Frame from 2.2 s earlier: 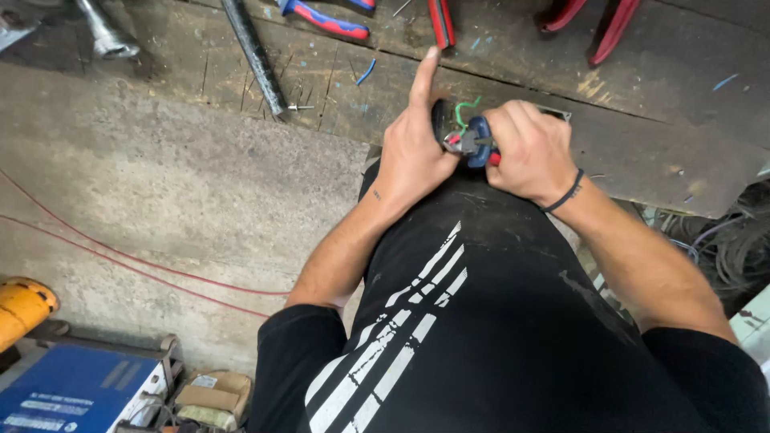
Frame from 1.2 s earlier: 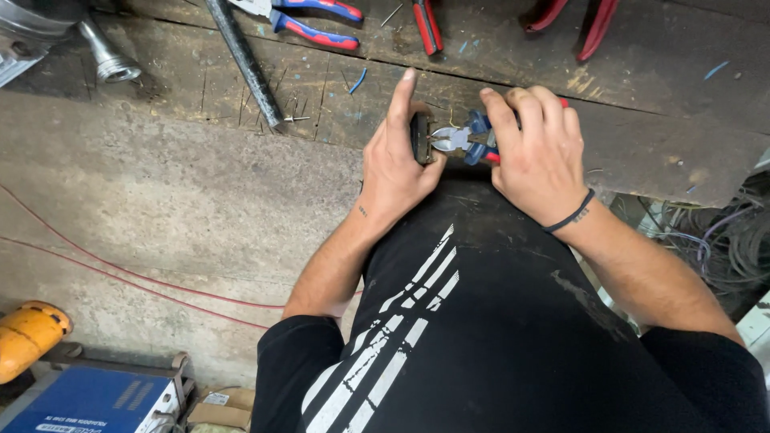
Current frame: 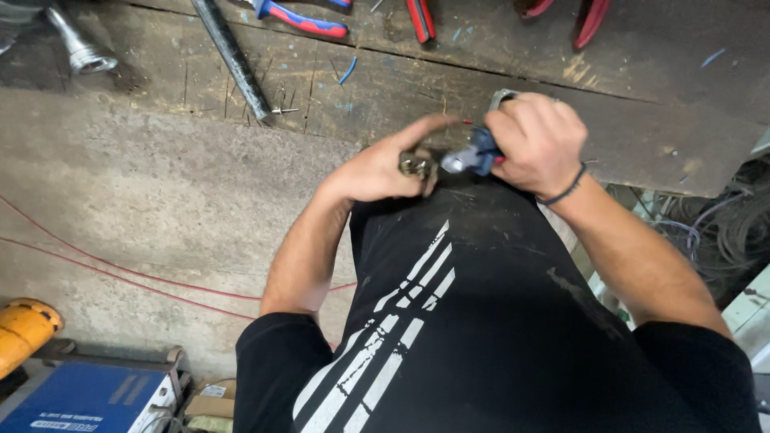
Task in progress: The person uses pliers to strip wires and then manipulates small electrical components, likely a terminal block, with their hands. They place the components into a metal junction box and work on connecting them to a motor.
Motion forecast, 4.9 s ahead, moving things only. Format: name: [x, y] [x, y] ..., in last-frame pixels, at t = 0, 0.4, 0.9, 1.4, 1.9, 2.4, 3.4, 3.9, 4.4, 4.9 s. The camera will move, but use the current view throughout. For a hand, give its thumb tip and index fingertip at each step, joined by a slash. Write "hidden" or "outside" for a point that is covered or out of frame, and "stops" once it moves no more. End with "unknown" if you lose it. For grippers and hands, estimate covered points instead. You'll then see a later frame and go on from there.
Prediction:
red and blue diagonal cutting pliers: [479, 154] [465, 153] [472, 167] [473, 173] [458, 67] stops
terminal block with brass studs and wires: [416, 165] [412, 172] [419, 181] [422, 186] [399, 123] [408, 113] [379, 123] [367, 108] [355, 102] [351, 96]
left hand: [418, 187]/[456, 121] [414, 188]/[441, 105] [427, 199]/[453, 112] [436, 201]/[457, 114] [367, 98]/[421, 66] [374, 83]/[426, 94] [355, 90]/[399, 105] [348, 70]/[386, 92] [349, 59]/[380, 86] [339, 56]/[374, 83]
right hand: [494, 135]/[490, 122] [497, 158]/[470, 119] [508, 159]/[472, 126] [496, 158]/[482, 137] [469, 90]/[469, 46] [417, 126]/[428, 113] [395, 141]/[397, 117] [370, 134]/[373, 120] [362, 112]/[364, 97] [361, 105]/[377, 86]

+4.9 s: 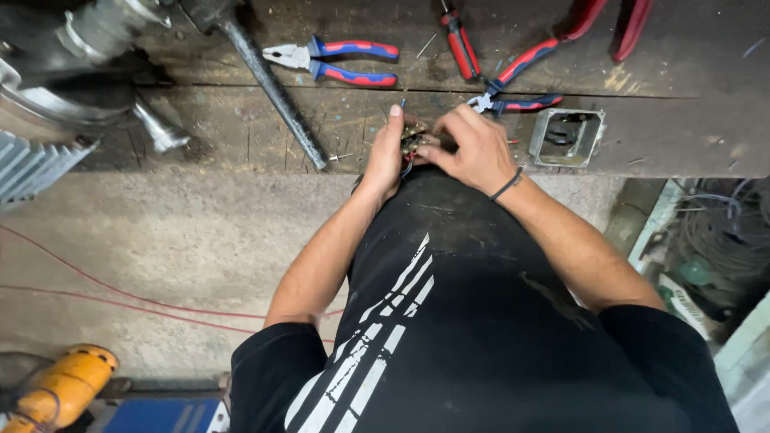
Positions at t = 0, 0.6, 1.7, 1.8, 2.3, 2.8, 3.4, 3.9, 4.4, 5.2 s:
right hand: [424, 149]/[437, 130] [441, 151]/[439, 143] [444, 145]/[445, 134] [424, 157]/[428, 145] [426, 167]/[416, 154] [431, 161]/[420, 146] [434, 165]/[419, 152] [433, 155]/[426, 139] [429, 160]/[427, 137] [426, 158]/[436, 145]

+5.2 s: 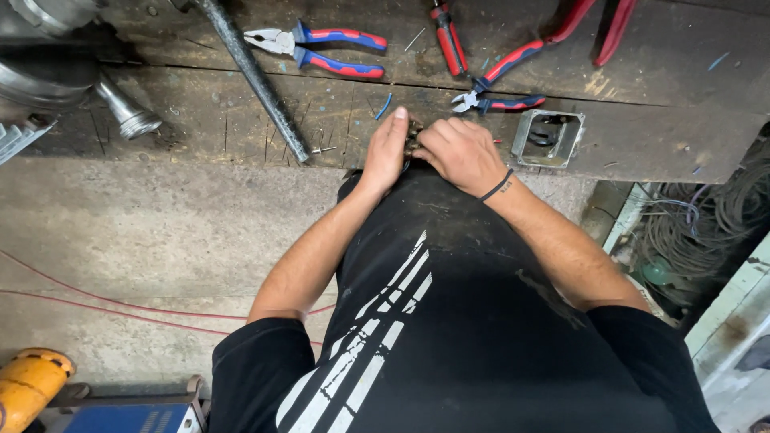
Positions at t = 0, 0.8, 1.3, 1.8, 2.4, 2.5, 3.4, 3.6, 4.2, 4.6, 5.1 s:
terminal block with brass studs and wires: [411, 138] [409, 142] [411, 140] [409, 141] [408, 137] [409, 140] [396, 133] [403, 137] [402, 133] [398, 128] [405, 135]
left hand: [401, 110]/[418, 119] [398, 115]/[421, 126] [399, 111]/[420, 124] [395, 111]/[420, 126] [397, 106]/[429, 119] [396, 106]/[424, 119] [382, 102]/[408, 115] [394, 106]/[415, 116] [400, 104]/[418, 112] [382, 98]/[405, 108] [398, 104]/[413, 106]
right hand: [414, 152]/[424, 140] [422, 150]/[416, 148] [426, 148]/[421, 145] [426, 149]/[423, 146] [431, 151]/[433, 135] [422, 147]/[425, 131] [435, 141]/[437, 126] [415, 149]/[414, 136] [420, 146]/[424, 133] [431, 145]/[435, 131] [405, 165]/[404, 146]

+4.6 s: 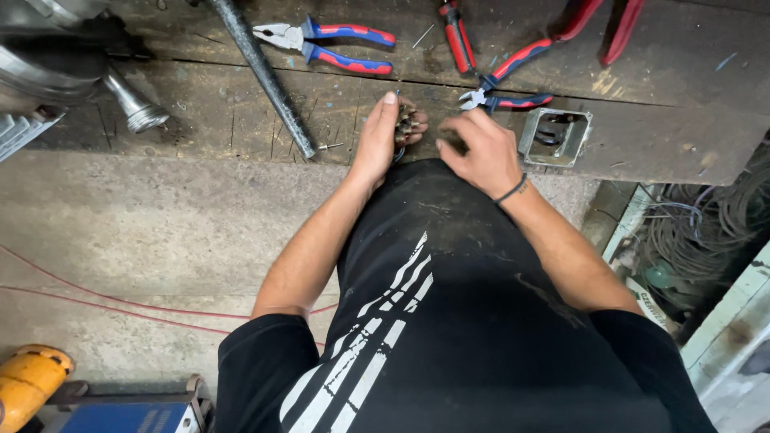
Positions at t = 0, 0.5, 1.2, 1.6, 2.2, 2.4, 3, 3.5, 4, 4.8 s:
terminal block with brass studs and wires: [404, 125] [412, 131] [419, 131] [420, 131] [421, 129] [418, 132] [421, 128] [420, 131] [408, 125] [423, 125]
left hand: [390, 94]/[412, 105] [406, 99]/[420, 103] [410, 103]/[424, 110] [411, 102]/[426, 108] [413, 102]/[428, 108] [410, 100]/[425, 108] [412, 101]/[427, 108] [411, 103]/[424, 113] [394, 96]/[413, 101] [415, 99]/[420, 96]
right hand: [437, 142]/[442, 127] [412, 161]/[411, 142] [418, 146]/[420, 138] [418, 160]/[417, 140] [417, 144]/[430, 135] [416, 146]/[418, 138] [424, 145]/[419, 140] [423, 146]/[420, 138] [447, 139]/[447, 125] [435, 141]/[439, 128]

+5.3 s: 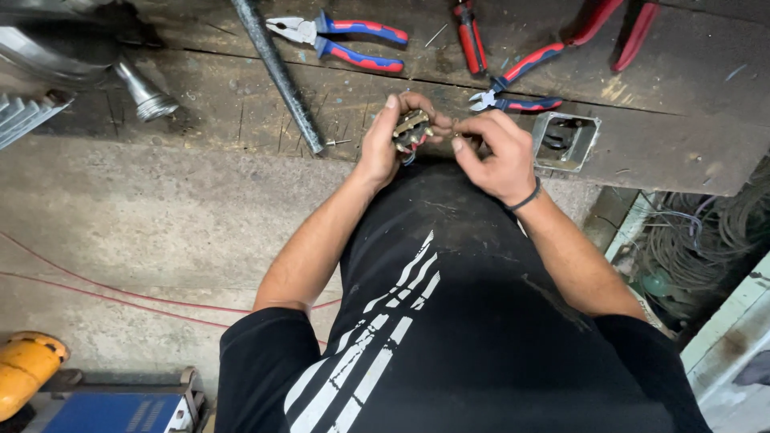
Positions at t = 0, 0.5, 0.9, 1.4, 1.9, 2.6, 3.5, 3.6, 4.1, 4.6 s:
terminal block with brass studs and wires: [411, 130] [422, 159] [414, 192] [394, 187] [391, 167] [411, 183] [423, 189] [423, 189] [414, 186] [417, 183]
left hand: [392, 98]/[435, 114] [415, 125]/[433, 138] [392, 151]/[414, 155] [385, 139]/[404, 147] [391, 114]/[420, 144] [406, 132]/[431, 144] [413, 142]/[442, 161] [412, 138]/[439, 156] [400, 136]/[432, 157] [402, 135]/[436, 154]
right hand: [455, 138]/[454, 126] [438, 168]/[438, 158] [438, 208]/[425, 201] [401, 214]/[402, 182] [404, 186]/[405, 174] [413, 213]/[424, 187] [429, 222]/[444, 194] [428, 214]/[442, 198] [424, 219]/[433, 196] [435, 200]/[433, 185]

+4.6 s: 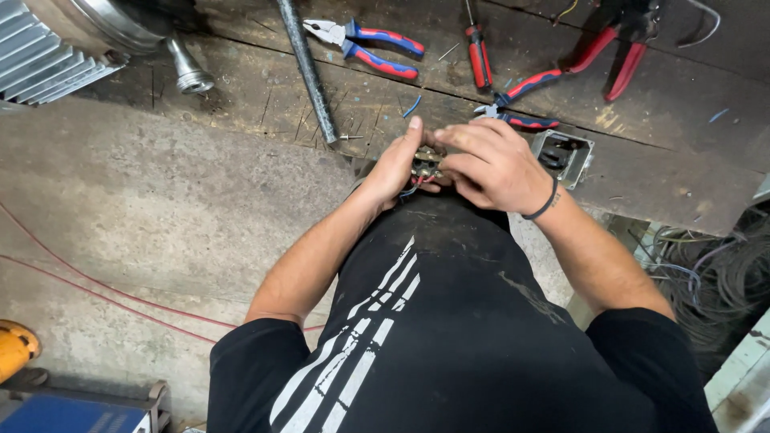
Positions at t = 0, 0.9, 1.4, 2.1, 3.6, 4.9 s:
left hand: [418, 119]/[447, 145] [423, 125]/[454, 151] [426, 131]/[456, 158] [421, 131]/[449, 157] [428, 122]/[453, 149] [423, 116]/[444, 141]
right hand: [443, 175]/[443, 162] [451, 187]/[444, 186] [445, 192]/[449, 183] [445, 199]/[444, 185] [443, 182]/[453, 171] [444, 173]/[456, 163]

